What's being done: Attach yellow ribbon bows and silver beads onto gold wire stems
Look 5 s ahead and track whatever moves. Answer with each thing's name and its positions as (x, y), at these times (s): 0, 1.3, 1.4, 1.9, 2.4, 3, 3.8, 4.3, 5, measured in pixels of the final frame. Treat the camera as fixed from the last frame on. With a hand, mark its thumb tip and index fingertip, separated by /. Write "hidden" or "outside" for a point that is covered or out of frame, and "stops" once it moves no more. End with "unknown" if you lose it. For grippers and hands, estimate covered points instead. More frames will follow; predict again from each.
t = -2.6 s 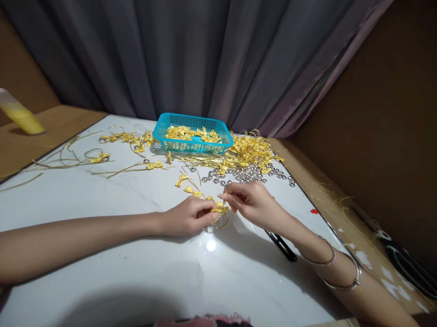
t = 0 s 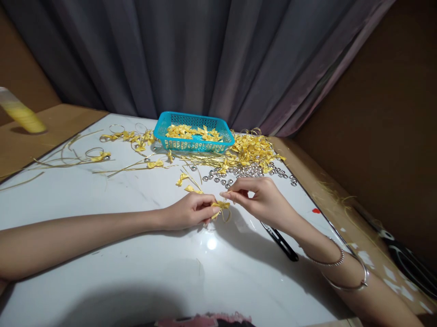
right hand: (221, 193)/(228, 202) (221, 192)/(229, 203) (220, 192)/(228, 203) (224, 193)/(228, 203) (218, 192)/(227, 203) (216, 192)/(226, 204) (231, 206)/(230, 211) (234, 187)/(229, 190) (227, 212)/(219, 210)

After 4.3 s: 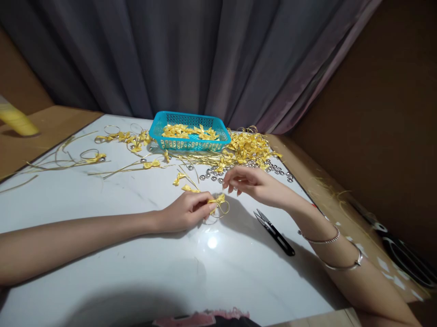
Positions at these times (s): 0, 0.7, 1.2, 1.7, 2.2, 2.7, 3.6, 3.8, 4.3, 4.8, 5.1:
gold wire stem with yellow ribbon bows and silver bead: (218, 201) (219, 201) (220, 201) (218, 196) (217, 195) stops
left hand: (215, 205)/(209, 217) (214, 206)/(208, 218) (214, 207)/(206, 218) (212, 202)/(207, 214) (211, 200)/(206, 212) (212, 200)/(206, 212) (211, 198)/(205, 211) (212, 196)/(205, 210) (212, 196)/(204, 210) (214, 197)/(206, 211) (213, 193)/(206, 206)
right hand: (230, 185)/(225, 188) (223, 210)/(216, 208) (222, 206)/(217, 212) (246, 208)/(247, 222) (269, 209)/(269, 222) (282, 212)/(282, 221) (315, 209)/(308, 218) (315, 216)/(307, 222) (286, 193)/(276, 199) (254, 184)/(242, 197) (243, 211)/(237, 219)

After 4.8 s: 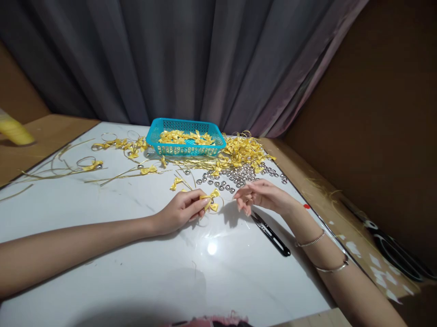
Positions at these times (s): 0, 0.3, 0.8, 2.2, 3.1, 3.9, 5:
gold wire stem with yellow ribbon bows and silver bead: (212, 197) (212, 195) (211, 194) (212, 196) (203, 190) (212, 196) (215, 200)
left hand: (209, 200)/(202, 214) (209, 196)/(202, 209) (208, 195)/(202, 209) (208, 199)/(201, 213) (204, 185)/(197, 198) (209, 194)/(199, 204) (207, 199)/(203, 208)
right hand: (247, 187)/(236, 200) (238, 213)/(232, 221) (229, 208)/(220, 200) (222, 210)/(232, 213) (239, 224)/(233, 207) (230, 204)/(221, 205) (222, 212)/(230, 234)

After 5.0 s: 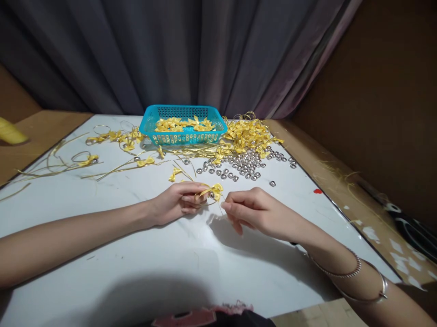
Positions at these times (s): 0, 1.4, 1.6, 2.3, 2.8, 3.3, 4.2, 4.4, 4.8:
gold wire stem with yellow ribbon bows and silver bead: (214, 191) (208, 182) (208, 182) (216, 186) (216, 187) (216, 187) (214, 193) stops
left hand: (207, 190)/(201, 199) (210, 177)/(205, 188) (209, 176)/(205, 187) (209, 186)/(207, 195) (208, 187)/(206, 195) (207, 186)/(199, 193) (206, 191)/(193, 199) (207, 191)/(194, 201) (208, 194)/(197, 205)
right hand: (222, 203)/(232, 227) (205, 229)/(202, 246) (206, 223)/(198, 231) (228, 193)/(224, 205) (227, 195)/(224, 208) (225, 195)/(227, 211) (224, 198)/(226, 212) (223, 200)/(225, 213) (225, 204)/(228, 219)

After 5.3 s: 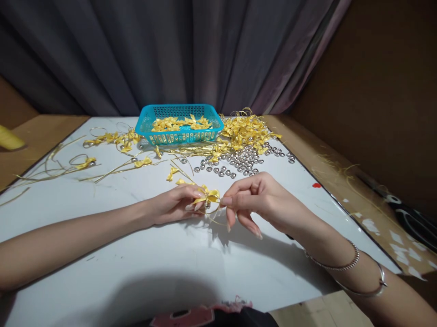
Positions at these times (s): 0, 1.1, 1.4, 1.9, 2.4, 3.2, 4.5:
right hand: (222, 204)/(227, 218) (221, 200)/(227, 212) (222, 202)/(226, 214) (225, 203)/(228, 215) (222, 201)/(226, 213) (226, 207)/(224, 214) (213, 203)/(218, 216)

